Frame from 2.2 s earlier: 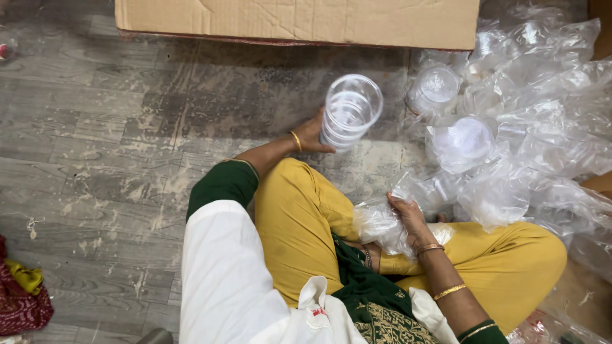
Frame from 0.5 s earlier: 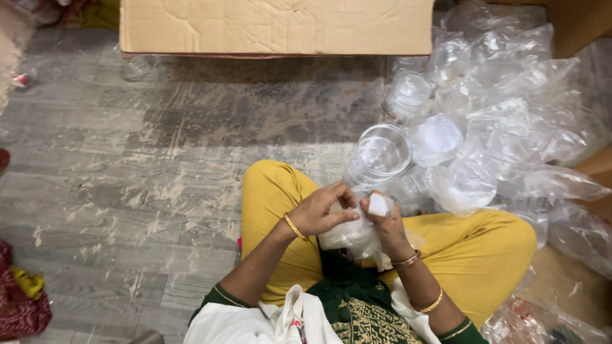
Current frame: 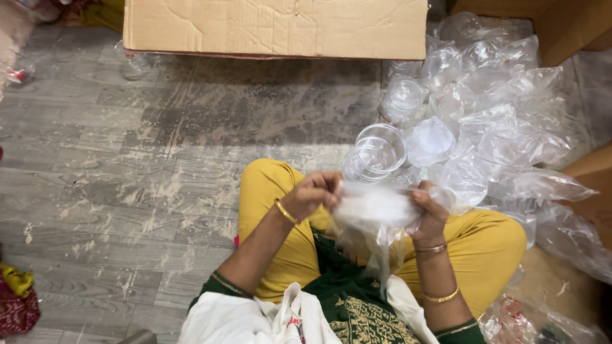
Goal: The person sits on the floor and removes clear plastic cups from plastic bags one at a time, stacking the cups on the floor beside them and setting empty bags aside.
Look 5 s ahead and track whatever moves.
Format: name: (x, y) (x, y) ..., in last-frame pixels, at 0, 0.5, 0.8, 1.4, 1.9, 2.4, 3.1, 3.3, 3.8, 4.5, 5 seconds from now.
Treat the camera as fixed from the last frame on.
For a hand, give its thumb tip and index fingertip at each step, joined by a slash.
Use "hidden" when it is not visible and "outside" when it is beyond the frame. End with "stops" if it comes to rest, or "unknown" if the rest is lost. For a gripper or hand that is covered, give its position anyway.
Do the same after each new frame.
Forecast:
bunch of clear plastic bags: (377, 218) (378, 191) (387, 196) (415, 247) (509, 181) (537, 191) (383, 206) (380, 209) (382, 209) (381, 213) (392, 209)
left hand: (337, 197)/(336, 195) (362, 134)/(355, 127) (364, 153)/(363, 150) (387, 214)/(400, 228) (385, 205)/(390, 179) (379, 184)/(379, 171) (368, 176)/(365, 175) (366, 178)/(364, 173) (369, 178)/(365, 183) (365, 180)/(368, 190) (355, 167)/(349, 165)
right hand: (415, 195)/(421, 193) (407, 156)/(411, 142) (411, 168)/(408, 157) (431, 177)/(424, 172) (601, 157)/(584, 169) (563, 180)/(560, 185) (388, 175)/(391, 170) (389, 181)/(396, 175) (388, 179)/(395, 175) (406, 176)/(396, 184) (420, 181)/(416, 176)

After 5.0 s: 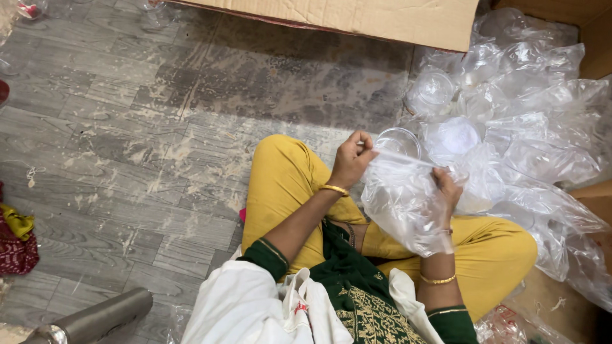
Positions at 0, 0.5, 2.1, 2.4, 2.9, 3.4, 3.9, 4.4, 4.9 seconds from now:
bunch of clear plastic bags: (405, 201) (405, 188) (565, 222) (449, 195) (405, 197) (398, 200) stops
clear plastic cup: (397, 145) (396, 148) (523, 133) stops
left hand: (375, 152)/(369, 149) (379, 139)/(375, 134) (374, 158)/(378, 155) (384, 169)/(389, 160) (390, 181)/(384, 175) (391, 176)/(382, 176) (392, 178)/(387, 180) (399, 188)/(396, 184) (399, 192)/(393, 183)
right hand: (437, 177)/(435, 171) (414, 165)/(410, 165) outside (456, 180)/(456, 177) (402, 183)/(408, 171) (397, 183)/(400, 175) (398, 183)/(403, 177) (411, 178)/(408, 181) (413, 180)/(412, 176)

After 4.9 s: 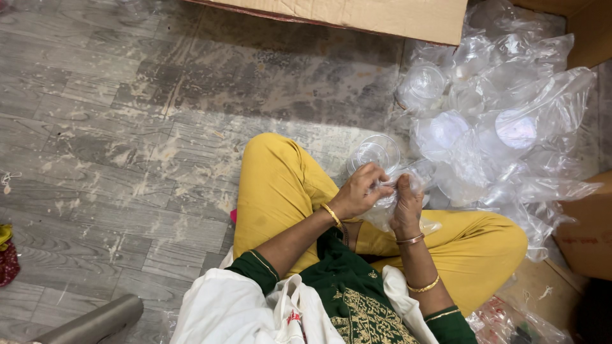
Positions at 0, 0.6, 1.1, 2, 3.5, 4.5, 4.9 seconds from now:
left hand: (391, 191)/(385, 182) (377, 174)/(371, 181) (366, 163)/(365, 163) (386, 191)/(381, 184) (382, 184)/(379, 188) (376, 178)/(376, 177) (351, 162)/(352, 153)
right hand: (405, 177)/(404, 174) (404, 177)/(395, 174) (409, 175)/(403, 172) (393, 182)/(398, 177) (402, 175)/(391, 179) (398, 177)/(389, 173) (423, 170)/(417, 179)

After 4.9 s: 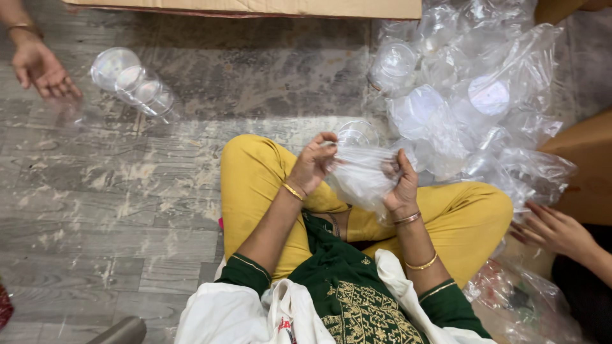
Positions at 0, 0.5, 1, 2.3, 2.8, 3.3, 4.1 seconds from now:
bunch of clear plastic bags: (365, 177) (360, 183) (363, 190) (494, 157) (441, 159) (419, 159) (421, 161)
left hand: (332, 149)/(331, 141) (333, 134)/(323, 122) (346, 143)/(335, 133) (347, 148)/(345, 144) (350, 138)/(339, 125) (338, 130)/(329, 118) (362, 162)/(358, 157)
right hand: (404, 148)/(400, 157) (377, 139)/(380, 135) (378, 138)/(374, 136) (551, 138)/(546, 140) (416, 152)/(418, 151) (371, 146)/(372, 152) (377, 149)/(377, 146)

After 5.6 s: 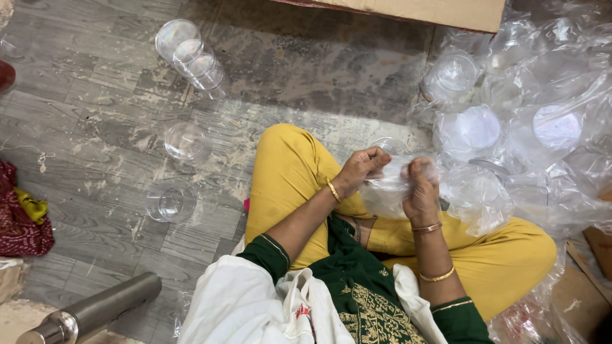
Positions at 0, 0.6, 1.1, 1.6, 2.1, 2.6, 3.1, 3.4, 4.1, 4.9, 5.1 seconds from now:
stack of clear plastic cups: (386, 155) (386, 155) (386, 155) (383, 164) (392, 147) (405, 151) (413, 230) (387, 270) hidden hidden hidden
bunch of clear plastic bags: (421, 189) (388, 204) (378, 189) (377, 194) (393, 192) (392, 205) (441, 208) (449, 228) (447, 206) (445, 186) (444, 188)
clear plastic cup: (186, 143) (186, 143) (186, 143) (186, 143) (186, 143) (186, 143) (186, 143) (186, 143) (186, 143) (199, 139) (233, 118)
left hand: (386, 156)/(380, 166) (361, 146)/(360, 137) (369, 148)/(361, 141) (376, 152)/(370, 140) (379, 135)/(377, 129) (385, 154)/(384, 126) (382, 215)/(412, 174) (418, 276)/(430, 245) (212, 145)/(171, 123) (230, 139)/(185, 118) (267, 120)/(229, 94)
right hand: (416, 163)/(417, 161) (424, 166)/(431, 168) (403, 169)/(408, 155) (395, 178)/(405, 174) (419, 159)/(420, 145) (439, 160)/(450, 147) (474, 207)/(474, 199) (515, 204)/(510, 205) (604, 185)/(601, 186) (386, 186)/(386, 182) (387, 180)/(391, 178)

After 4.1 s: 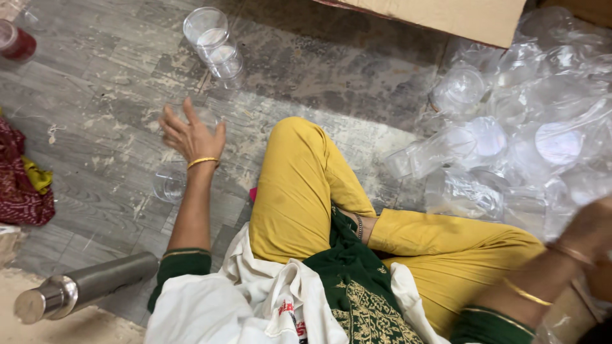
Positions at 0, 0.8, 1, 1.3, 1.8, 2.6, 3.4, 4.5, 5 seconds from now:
bunch of clear plastic bags: (448, 203) (447, 186) (446, 188) (446, 187) (454, 193) (453, 195) (448, 194) (448, 200) (451, 200)
clear plastic cup: (191, 126) (211, 122) (248, 104) (346, 89) (365, 129) (363, 141) stops
clear plastic cup: hidden hidden hidden hidden (182, 146) (182, 146) (307, 85) (373, 127) (373, 127)
clear plastic cup: (171, 183) (171, 183) (171, 183) (171, 183) (171, 183) (171, 183) (171, 183) (171, 192) (292, 87)
left hand: (225, 127)/(189, 101) (242, 125)/(202, 100) (281, 109)/(247, 80) (364, 109)/(341, 66) (369, 152)/(373, 107) (224, 121)/(177, 98) (325, 104)/(298, 64) (201, 187)/(164, 160) (310, 113)/(295, 65)
right hand: (596, 199)/(593, 200) (390, 183)/(390, 179) (391, 177)/(395, 176) (391, 175)/(394, 173) (393, 175)/(396, 174) (392, 182)/(395, 180) (389, 183)/(392, 180) (387, 189)/(388, 185) (389, 187)/(392, 186)

